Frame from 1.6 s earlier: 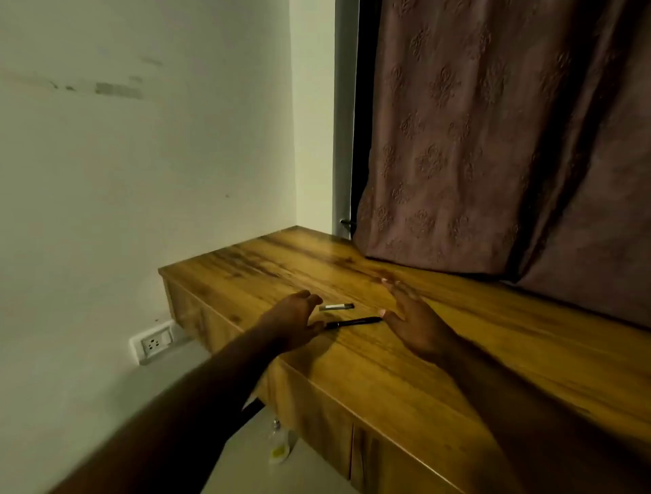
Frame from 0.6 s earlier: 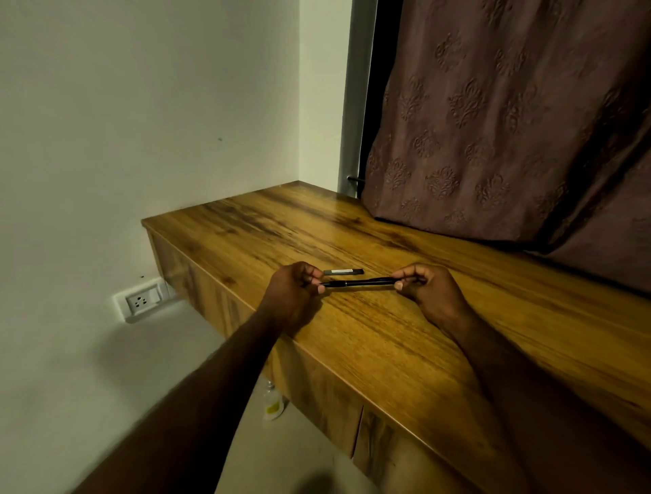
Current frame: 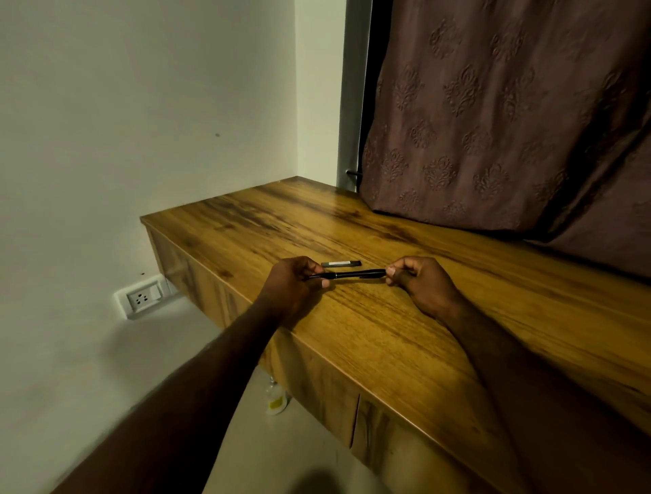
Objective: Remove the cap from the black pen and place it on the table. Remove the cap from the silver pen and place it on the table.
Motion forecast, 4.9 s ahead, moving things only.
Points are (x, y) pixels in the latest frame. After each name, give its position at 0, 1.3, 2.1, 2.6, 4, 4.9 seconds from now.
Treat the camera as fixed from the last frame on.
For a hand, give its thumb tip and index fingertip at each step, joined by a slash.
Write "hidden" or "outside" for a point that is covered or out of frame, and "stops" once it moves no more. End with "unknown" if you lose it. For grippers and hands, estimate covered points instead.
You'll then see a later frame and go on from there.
black pen: (352, 274) (360, 276) (355, 274) (355, 270) (369, 279) (370, 289)
small black pen cap: (387, 272) (389, 273) (405, 278) stops
tiny pale pen plug: hidden hidden hidden hidden (398, 270) (413, 285)
left hand: (327, 284)/(322, 276) (360, 281)/(353, 276) (356, 278)/(352, 274) (359, 275)/(351, 270) (348, 277)/(344, 272) (346, 288)/(354, 285)
right hand: (386, 269)/(385, 277) (388, 271)/(385, 274) (409, 275)/(396, 270) (431, 248)/(429, 258) (400, 266)/(397, 272) (417, 279)/(414, 283)

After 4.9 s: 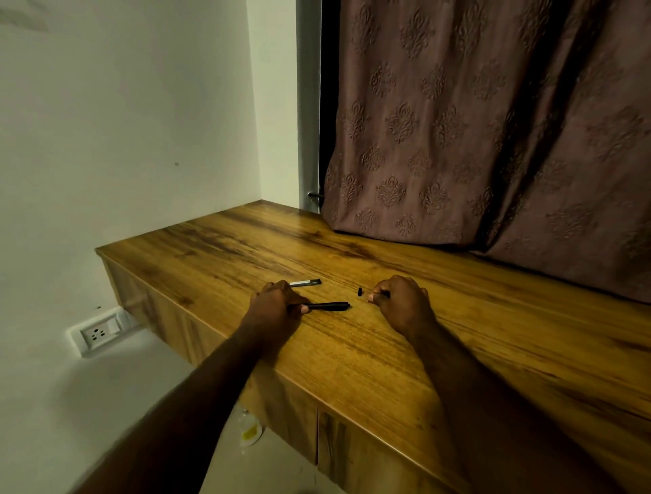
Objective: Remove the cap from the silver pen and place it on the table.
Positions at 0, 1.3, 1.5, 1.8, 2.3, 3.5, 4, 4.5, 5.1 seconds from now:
silver pen-like tube: (303, 283) (301, 280) (293, 266) (304, 278) (325, 309) (303, 301) (303, 298) (314, 303) (334, 305)
square dark cap of the silver tube: (316, 281) (316, 280) (307, 262) (320, 272) (341, 298) hidden (339, 330) stops
left hand: (305, 307)/(313, 303) (289, 283)/(288, 283) (285, 273)/(281, 275) (290, 285)/(290, 284) (323, 316)/(318, 302) (304, 300)/(308, 295) (304, 299)/(306, 293) (310, 305)/(314, 299) (318, 310)/(328, 299)
right hand: (371, 293)/(369, 297) (321, 303)/(313, 295) (327, 289)/(320, 282) (334, 272)/(328, 279) (345, 290)/(340, 300) (344, 313)/(337, 311) (336, 331)/(329, 328) (341, 301)/(335, 305) (343, 303)/(337, 305)

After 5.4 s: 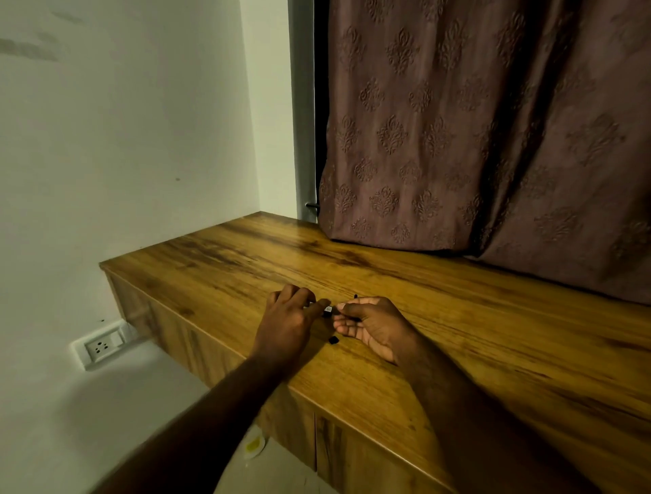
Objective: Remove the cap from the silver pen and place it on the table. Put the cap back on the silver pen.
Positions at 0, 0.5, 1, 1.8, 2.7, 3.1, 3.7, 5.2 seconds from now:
silver pen-like tube: (328, 309) (324, 306) (323, 306) (318, 301) (304, 297) (305, 297) stops
left hand: (311, 316)/(323, 303) (314, 315)/(319, 303) (313, 313)/(318, 301) (308, 309)/(314, 294) (310, 302)/(308, 293) (310, 305)/(308, 293) stops
right hand: (338, 308)/(333, 312) (342, 301)/(332, 307) (336, 306)/(332, 309) (354, 293)/(352, 298) (385, 282)/(379, 289) (389, 291)/(386, 289) (373, 306)/(372, 311) (325, 341)/(323, 334)

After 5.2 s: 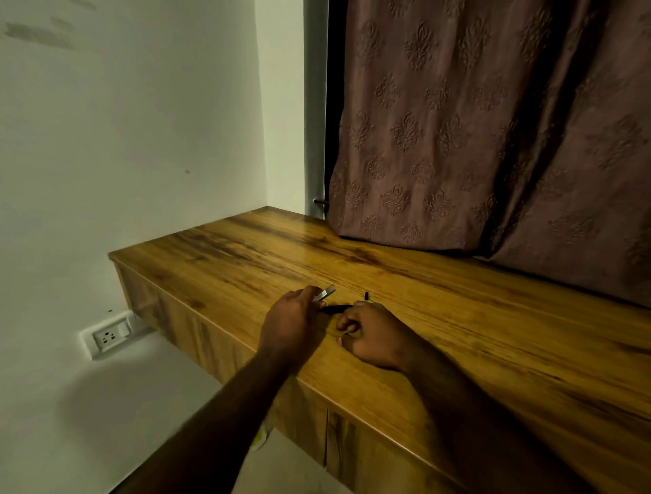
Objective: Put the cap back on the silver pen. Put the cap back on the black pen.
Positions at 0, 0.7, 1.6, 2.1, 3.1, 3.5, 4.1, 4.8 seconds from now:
silver pen-like tube: (323, 293) (329, 297) (339, 306) (337, 309) (310, 279) stops
square dark cap of the silver tube: (343, 334) hidden (356, 297) (350, 301) (314, 279) (320, 285) stops
left hand: (324, 304)/(323, 290) (328, 304)/(325, 296) (339, 310)/(338, 307) (342, 312)/(338, 310) (301, 286)/(298, 286) (307, 286)/(300, 290) (334, 319)/(328, 298) (324, 308)/(324, 308)
right hand: (338, 338)/(335, 330) (360, 310)/(357, 310) (354, 304)/(354, 287) (351, 309)/(356, 293) (348, 296)/(344, 293) (347, 293)/(343, 291) (381, 300)/(383, 298) (389, 294)/(389, 298)

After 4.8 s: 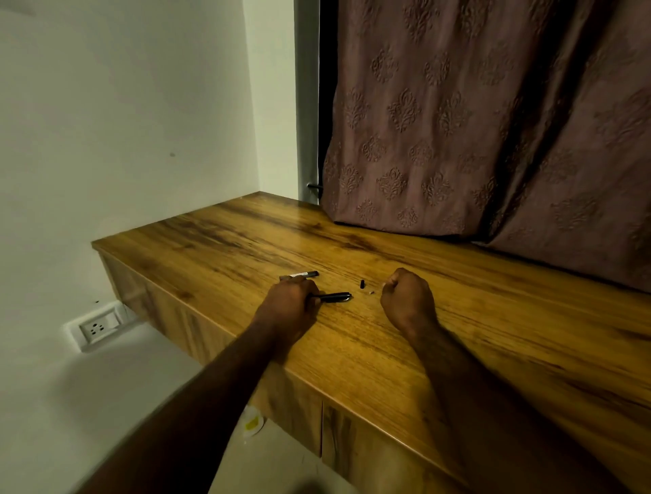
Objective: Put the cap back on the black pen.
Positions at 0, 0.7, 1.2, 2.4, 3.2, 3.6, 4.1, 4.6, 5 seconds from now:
black pen: (325, 297) (325, 265) (330, 264) (339, 276) (339, 281) (337, 281) (333, 282) stops
left hand: (318, 297)/(319, 297) (319, 278)/(309, 277) (325, 280)/(311, 277) (328, 286)/(322, 272) stops
right hand: (386, 282)/(386, 286) (388, 265)/(386, 266) (387, 271)/(384, 259) (358, 272)/(355, 271) (359, 275)/(351, 274) (356, 275)/(351, 274) (360, 282)/(348, 273) (359, 284)/(350, 273) (357, 276)/(351, 265)

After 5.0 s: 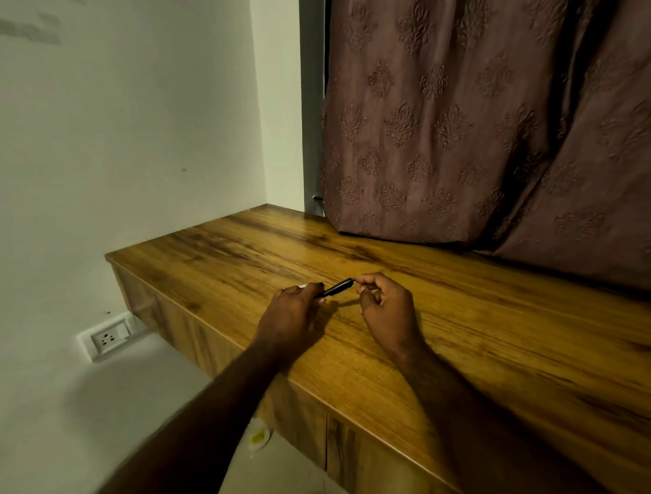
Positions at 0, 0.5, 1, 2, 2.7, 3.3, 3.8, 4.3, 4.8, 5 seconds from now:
tiny pale pen plug: (376, 304) (376, 304) (376, 304) hidden (357, 291) (357, 294) (355, 294) (357, 289) hidden hidden
left hand: (332, 298)/(329, 287) (322, 293)/(319, 287) (319, 296)/(321, 286) (330, 301)/(327, 283) (331, 304)/(327, 293) (328, 304)/(326, 301) (327, 304)/(327, 291) stops
right hand: (361, 287)/(355, 276) (383, 281)/(378, 277) (382, 299)/(377, 296) (370, 288)/(365, 282) (359, 293)/(356, 287) (360, 295)/(356, 290) (358, 293)/(353, 292) stops

